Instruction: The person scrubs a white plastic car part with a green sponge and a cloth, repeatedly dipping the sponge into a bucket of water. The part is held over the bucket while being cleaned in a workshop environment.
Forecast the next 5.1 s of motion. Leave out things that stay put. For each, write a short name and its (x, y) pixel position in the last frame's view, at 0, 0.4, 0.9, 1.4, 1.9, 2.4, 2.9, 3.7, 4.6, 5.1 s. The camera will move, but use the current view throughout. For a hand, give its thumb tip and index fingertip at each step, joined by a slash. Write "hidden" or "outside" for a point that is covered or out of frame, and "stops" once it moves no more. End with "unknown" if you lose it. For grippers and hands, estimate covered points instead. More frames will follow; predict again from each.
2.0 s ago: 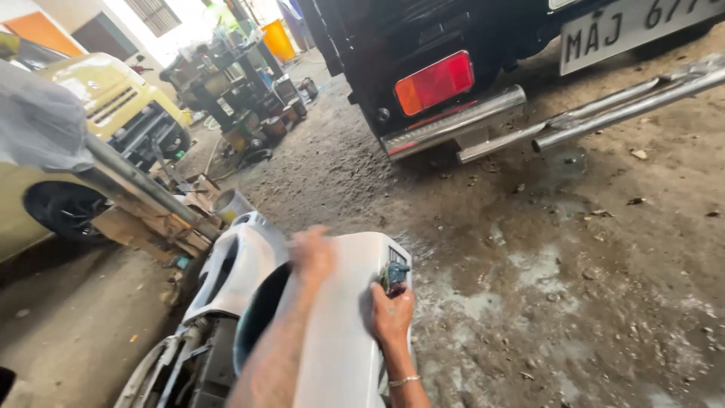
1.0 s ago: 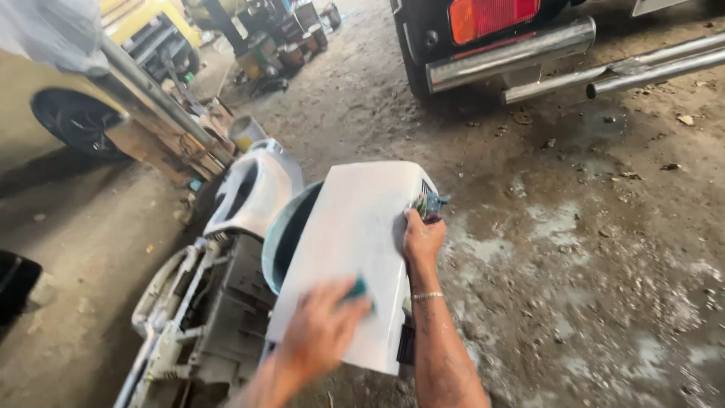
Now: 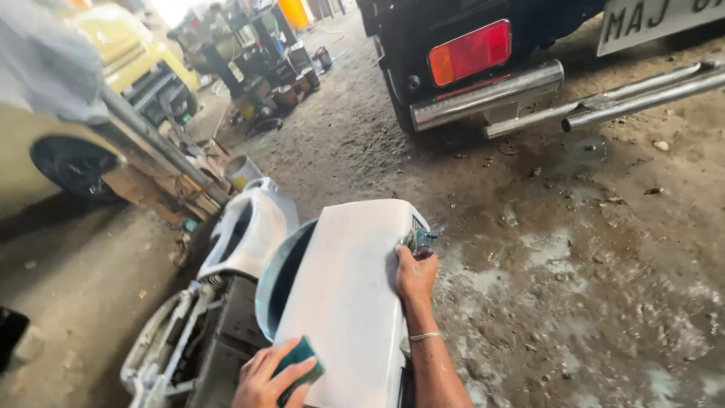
white plastic car panel: (349, 304) (347, 302) (344, 295) (342, 296) (344, 295) (346, 295) (347, 287) (342, 284) (343, 288) (342, 296)
green sponge: (299, 364) (310, 278) (309, 251) (322, 249) (354, 250) (344, 281) (360, 396) (333, 311) (339, 359) (338, 378)
crumpled blue-green cloth: (421, 240) (421, 238) (422, 238) (420, 236) (419, 235) (423, 240) (425, 241) (421, 235) (430, 248) (428, 255)
left hand: (302, 362)/(312, 342) (311, 288)/(317, 274) (312, 259)/(314, 246) (327, 263)/(330, 249) (357, 272)/(366, 253) (346, 299)/(356, 281) (355, 402)/(353, 370) (342, 334)/(347, 313) (352, 370)/(358, 352) (347, 373)/(358, 355)
right hand: (398, 242)/(403, 230) (395, 238)/(398, 245) (396, 235)/(403, 241) (397, 238)/(403, 236) (399, 240)/(404, 243) (402, 242)/(406, 230) (403, 241)/(411, 230) (399, 237)/(409, 232) (411, 235)/(414, 227) (420, 241)/(418, 229)

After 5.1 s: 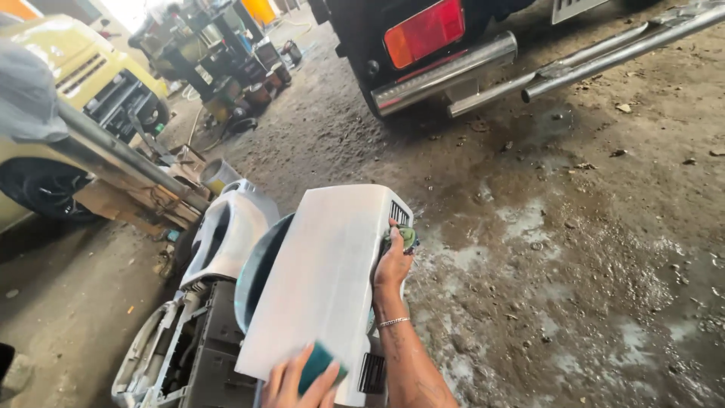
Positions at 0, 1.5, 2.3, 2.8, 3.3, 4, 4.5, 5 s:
white plastic car panel: (324, 289) (320, 274) (332, 272) (330, 279) (336, 281) (334, 284) (339, 279) (332, 283)
green sponge: (321, 369) (363, 230) (369, 217) (363, 175) (351, 203) (322, 188) stops
left hand: (330, 364)/(339, 346) (376, 245)/(382, 233) (379, 233)/(382, 221) (370, 199)/(375, 189) (356, 218)/(358, 203) (337, 198)/(341, 187) (342, 206)/(346, 195) (338, 197)/(338, 186)
right hand: (395, 226)/(392, 215) (408, 223)/(395, 218) (400, 221)/(389, 213) (388, 229)/(388, 219) (385, 231)/(387, 216) (379, 229)/(386, 213) stops

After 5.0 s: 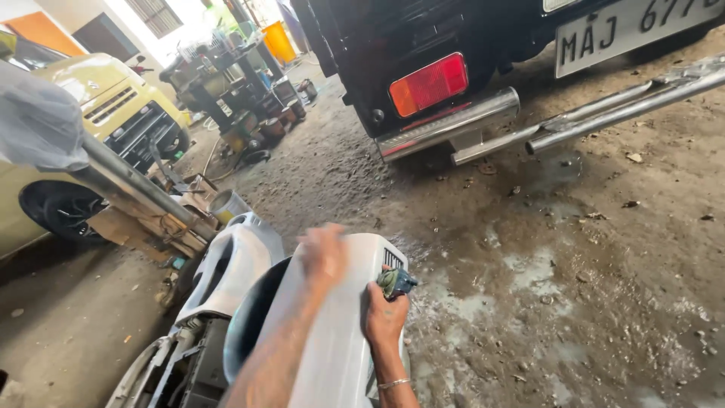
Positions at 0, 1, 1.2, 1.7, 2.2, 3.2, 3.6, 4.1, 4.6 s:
white plastic car panel: (323, 337) (319, 343) (317, 341) (317, 338) (316, 334) (317, 336) (320, 341) (314, 334) (282, 356)
green sponge: (325, 235) outside (332, 316) (327, 403) outside (288, 396) outside (306, 344) (277, 330)
crumpled blue-green cloth: (395, 283) (397, 283) (400, 281) (400, 282) (399, 280) (400, 280) (404, 285) (395, 274) (343, 304)
left hand: (336, 243)/(337, 232) outside (337, 350)/(343, 330) outside outside outside/(304, 397) outside (315, 371)/(319, 347) (355, 325)/(352, 276)
right hand: (373, 283)/(381, 266) (365, 271)/(379, 272) (369, 273)/(381, 274) (378, 279)/(387, 268) (376, 277)/(386, 265) (376, 279)/(385, 270) (379, 279)/(387, 270) (369, 273)/(382, 273) (342, 283)/(353, 270)

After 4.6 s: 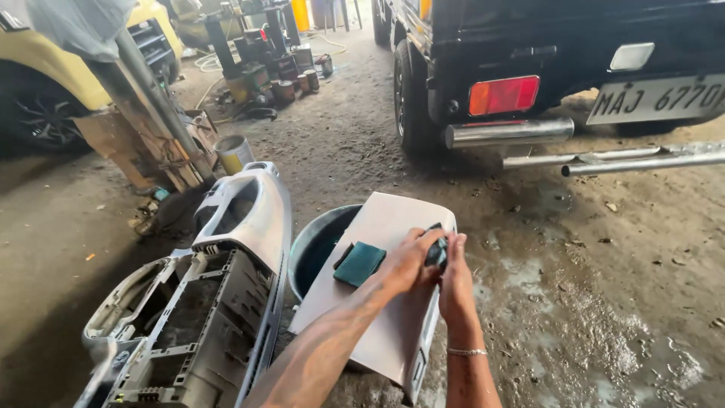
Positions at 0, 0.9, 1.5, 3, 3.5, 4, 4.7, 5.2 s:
white plastic car panel: (377, 283) (369, 272) (365, 276) (371, 270) stops
green sponge: (359, 264) (404, 232) (397, 254) (350, 289) (369, 255) (385, 201) (366, 218) (380, 181)
crumpled blue-green cloth: (436, 249) (363, 225) (318, 210) (331, 261) (333, 257) (331, 257) (336, 258) (338, 256)
left hand: (437, 271)/(442, 229) (336, 256)/(342, 256) (324, 224)/(324, 206) (333, 260)/(335, 258) (335, 261)/(338, 257) (329, 260)/(336, 257) (332, 264)/(335, 259) (337, 263)/(337, 260)
right hand: (464, 226)/(450, 224) (393, 250)/(393, 230) (391, 271)/(388, 252) (344, 292)/(346, 268) (361, 265)/(364, 251) (378, 210)/(385, 202) (360, 220)/(367, 211) (375, 188)/(382, 182)

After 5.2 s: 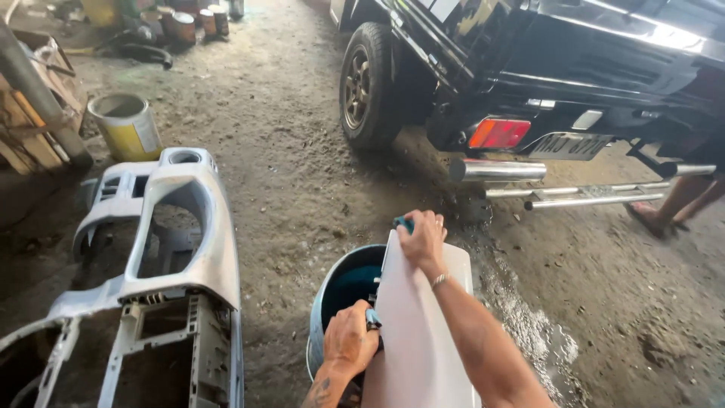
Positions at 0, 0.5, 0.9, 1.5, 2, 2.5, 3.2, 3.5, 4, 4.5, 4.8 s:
white plastic car panel: (425, 338) (422, 320) (427, 322) (426, 326) (420, 328) (424, 329) (423, 327) (424, 324) (421, 327) (425, 342) (420, 335)
green sponge: (404, 226) (393, 265) (399, 258) (395, 265) (432, 249) (439, 266) (463, 248) (452, 239) (439, 240) (451, 289) (425, 400)
right hand: (401, 234)/(404, 226) (388, 268)/(392, 258) (395, 262)/(399, 251) (393, 261)/(397, 252) (424, 260)/(428, 250) (434, 272)/(439, 265) (453, 255)/(458, 252) (440, 246)/(447, 239) (429, 244)/(438, 240) (441, 310)/(445, 293) outside/(431, 384)

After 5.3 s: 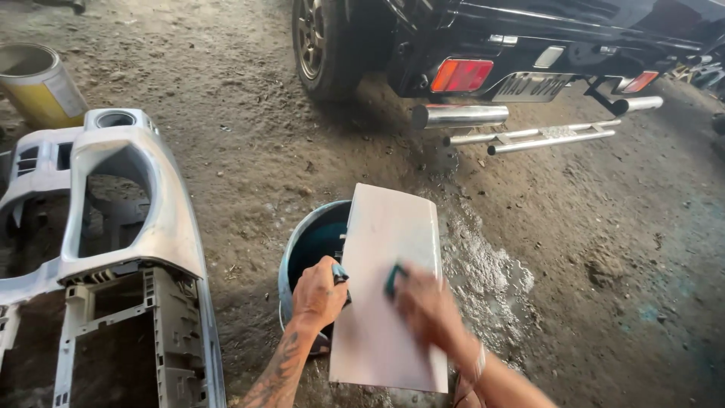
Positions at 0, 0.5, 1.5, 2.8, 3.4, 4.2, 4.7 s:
green sponge: (398, 282) (384, 256) (379, 207) (426, 215) (418, 265) (392, 336) (392, 336)
crumpled blue-green cloth: (340, 274) (340, 273) (338, 272) (336, 274) (336, 276) (337, 270) (361, 259)
left hand: (346, 279)/(339, 272) (343, 282)/(338, 274) (336, 281)/(336, 277) (347, 276)/(343, 277) (345, 277)/(339, 278) (343, 277)/(337, 278) (364, 269)/(357, 235)
right hand: (397, 299)/(391, 284) (384, 267)/(385, 251) (374, 223)/(377, 212) (421, 224)/(422, 216) (416, 275)/(417, 261) (409, 323)/(428, 291) (453, 297)/(449, 278)

